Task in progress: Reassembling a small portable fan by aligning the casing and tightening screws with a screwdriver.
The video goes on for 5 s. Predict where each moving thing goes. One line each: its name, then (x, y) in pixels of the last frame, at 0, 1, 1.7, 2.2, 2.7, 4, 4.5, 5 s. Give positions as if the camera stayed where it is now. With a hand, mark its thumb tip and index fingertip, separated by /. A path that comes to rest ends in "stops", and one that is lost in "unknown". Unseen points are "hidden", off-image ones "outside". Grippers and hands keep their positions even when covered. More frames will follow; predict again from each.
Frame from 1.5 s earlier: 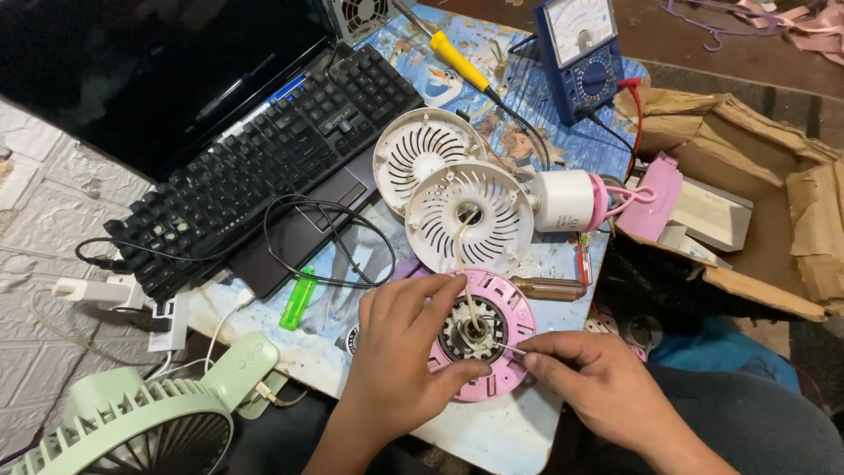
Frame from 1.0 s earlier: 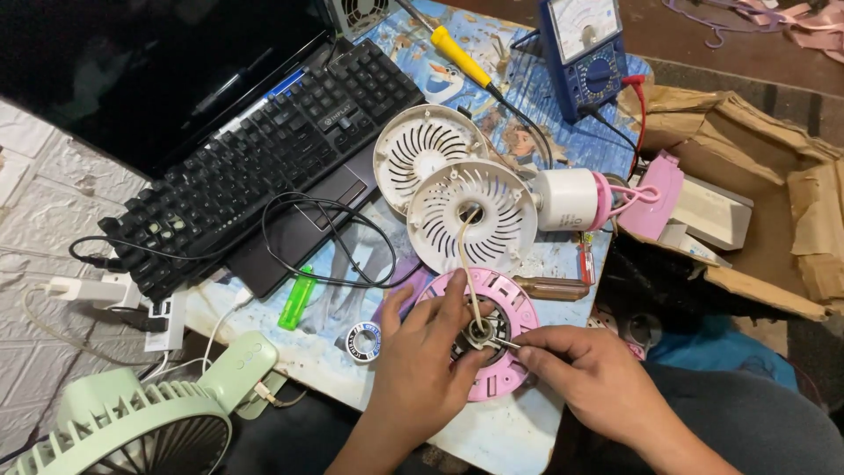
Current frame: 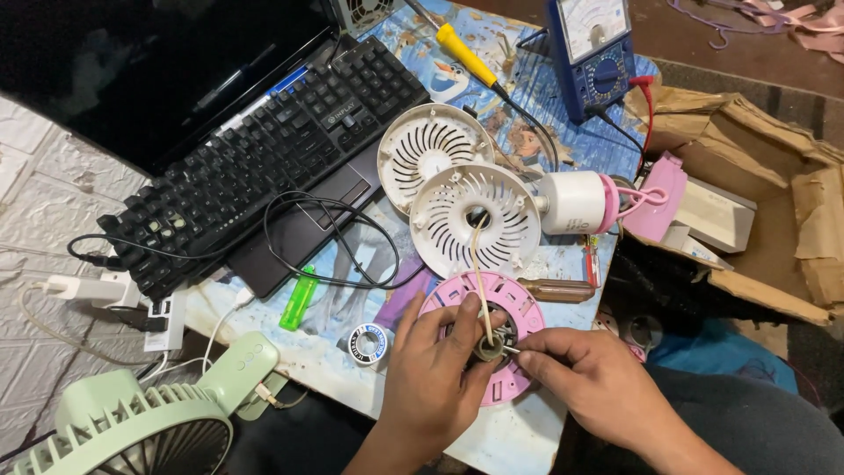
small metal tweezers: (514, 351) (513, 350) (510, 348) (509, 348) (510, 346) (522, 366) stops
left hand: (495, 352)/(474, 297) (496, 351)/(471, 303) (494, 343)/(469, 300) (488, 343)/(469, 300) (494, 342)/(468, 297) (496, 362)/(506, 350) stops
right hand: (523, 357)/(513, 366) (520, 357)/(511, 367) (517, 354)/(524, 373) (516, 353)/(517, 373) (522, 354)/(509, 366) (538, 375)/(514, 378) (532, 374)/(516, 384) (531, 378)/(502, 370)

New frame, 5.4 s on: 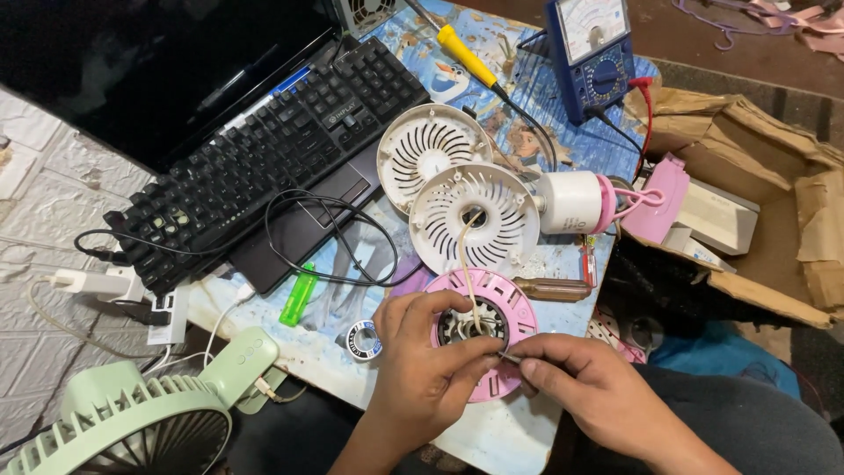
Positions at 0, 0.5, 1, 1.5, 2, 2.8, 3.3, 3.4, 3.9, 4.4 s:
left hand: (494, 354)/(502, 344) (494, 354)/(502, 344) (496, 355)/(501, 344) (494, 355)/(500, 346) (493, 353)/(502, 344) (498, 355)/(477, 306) (494, 350)/(471, 292) (491, 350)/(470, 295) (492, 350)/(469, 302) (490, 349)/(469, 304)
right hand: (523, 366)/(501, 365) (519, 367)/(499, 365) (518, 362)/(500, 365) (514, 364)/(498, 368) (514, 363)/(496, 363) (518, 358)/(510, 360) (522, 353)/(513, 342) (523, 353)/(513, 342) (517, 355)/(524, 349) (513, 355)/(519, 352)

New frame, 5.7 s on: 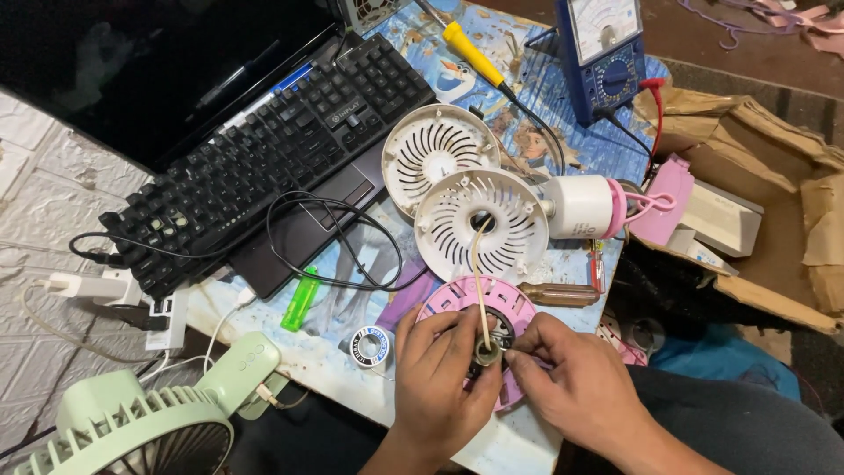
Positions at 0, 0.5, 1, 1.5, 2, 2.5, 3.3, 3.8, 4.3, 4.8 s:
small metal tweezers: (506, 351) (506, 351) (506, 349) (506, 349) (519, 362) (526, 371) (538, 364) (547, 373) (549, 382) (539, 367)
left hand: (495, 351)/(478, 310) (492, 354)/(477, 311) (491, 351)/(474, 311) (497, 353)/(473, 308) (505, 363)/(511, 339) (508, 370)/(515, 370) (503, 366)/(510, 363) (488, 388)/(496, 381) (526, 413)/(542, 406) (419, 356)/(421, 346)
right hand: (512, 360)/(525, 360) (511, 361)/(523, 359) (512, 361)/(524, 359) (518, 360)/(530, 359) (534, 373)/(548, 375) (533, 380)/(548, 385) (550, 377)/(540, 363) (554, 386)/(547, 368) (541, 394)/(536, 372) (549, 371)/(541, 362)

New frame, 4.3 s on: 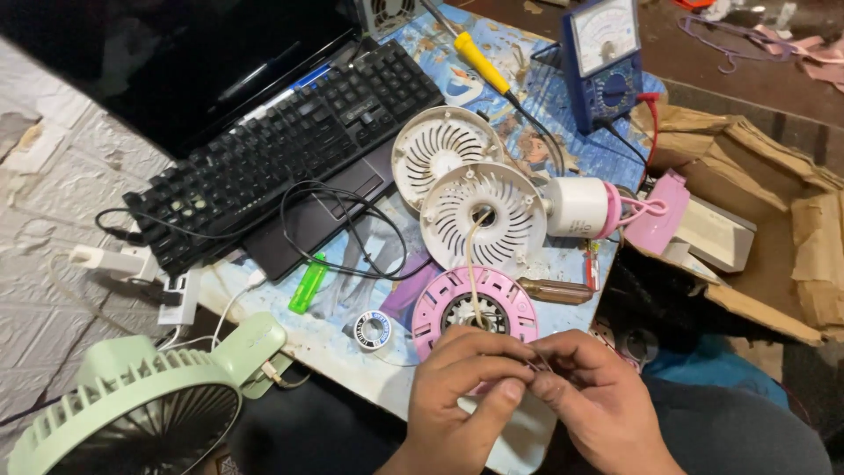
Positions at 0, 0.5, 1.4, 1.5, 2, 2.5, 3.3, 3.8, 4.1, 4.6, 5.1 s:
small metal tweezers: (542, 365) (533, 354) (492, 376) (491, 378) (523, 366) hidden hidden hidden (566, 325) (561, 362) hidden
left hand: (519, 378)/(534, 374) (421, 330)/(423, 321) (432, 392)/(443, 361) (440, 388)/(469, 377) (494, 389)/(526, 389) (546, 414)/(577, 420) (579, 369)/(590, 407) (586, 373)/(599, 413) (548, 333)/(561, 317) (590, 387)/(612, 344) (585, 362)/(612, 353)
right hand: (533, 376)/(529, 357) (542, 356)/(534, 349) (490, 386)/(478, 370) (493, 382)/(477, 373) (533, 370)/(523, 373) (590, 363)/(572, 353) (607, 348)/(613, 348) (615, 356)/(616, 349) (577, 342)/(577, 345) (580, 374)/(568, 385) (574, 361)/(546, 338)

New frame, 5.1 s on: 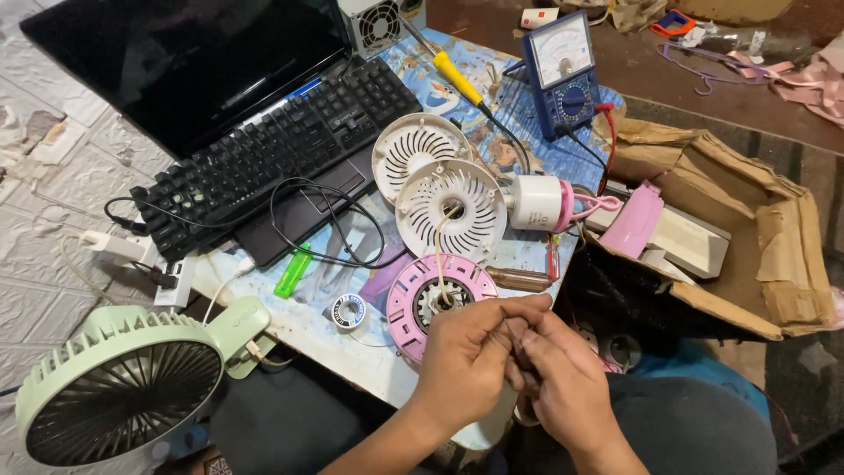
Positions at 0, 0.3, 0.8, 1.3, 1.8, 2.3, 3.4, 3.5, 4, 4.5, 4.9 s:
small metal tweezers: hidden hidden hidden (501, 351) (485, 376) (495, 368) (515, 338) (515, 336) (521, 342) stops
left hand: (520, 317)/(545, 310) (510, 324)/(539, 316) (491, 335)/(526, 316) (369, 327)/(377, 317) (390, 379)/(392, 359) (384, 415)/(390, 408) (470, 355)/(476, 349) (470, 354)/(474, 346) (465, 352)/(469, 349) stops
right hand: (523, 329)/(501, 311) (518, 329)/(497, 332) (517, 334)/(501, 335) (522, 360)/(498, 341) (491, 385)/(471, 366) (496, 377)/(485, 361) (487, 361)/(490, 337) (488, 357)/(496, 327) (486, 361)/(498, 335) stops

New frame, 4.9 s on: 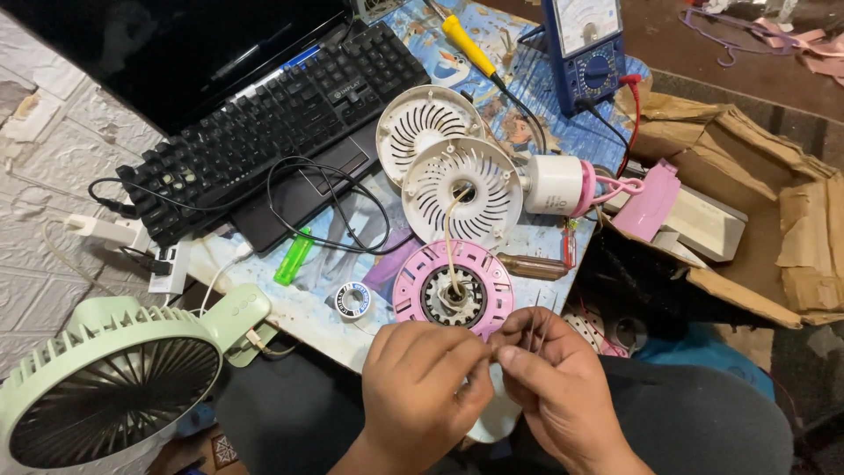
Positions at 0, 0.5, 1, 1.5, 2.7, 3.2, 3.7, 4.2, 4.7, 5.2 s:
small metal tweezers: (537, 338) (532, 349) (492, 360) (490, 358) (492, 350) (485, 350) (496, 333) (484, 311) stops
left hand: (479, 349)/(485, 351) (488, 358)/(487, 354) (470, 356)/(474, 356) (469, 358)/(472, 359) (474, 349)/(482, 344) (477, 355)/(481, 342) (463, 328)/(443, 267) (464, 311)/(460, 283) stops
right hand: (504, 352)/(508, 330) (497, 354)/(519, 319) (501, 374)/(489, 354) (500, 370)/(490, 356) (495, 358)/(477, 340) (493, 358)/(485, 356) (501, 334)/(506, 332) (496, 321)/(506, 321) (488, 315)/(503, 320) (486, 316)/(497, 316)

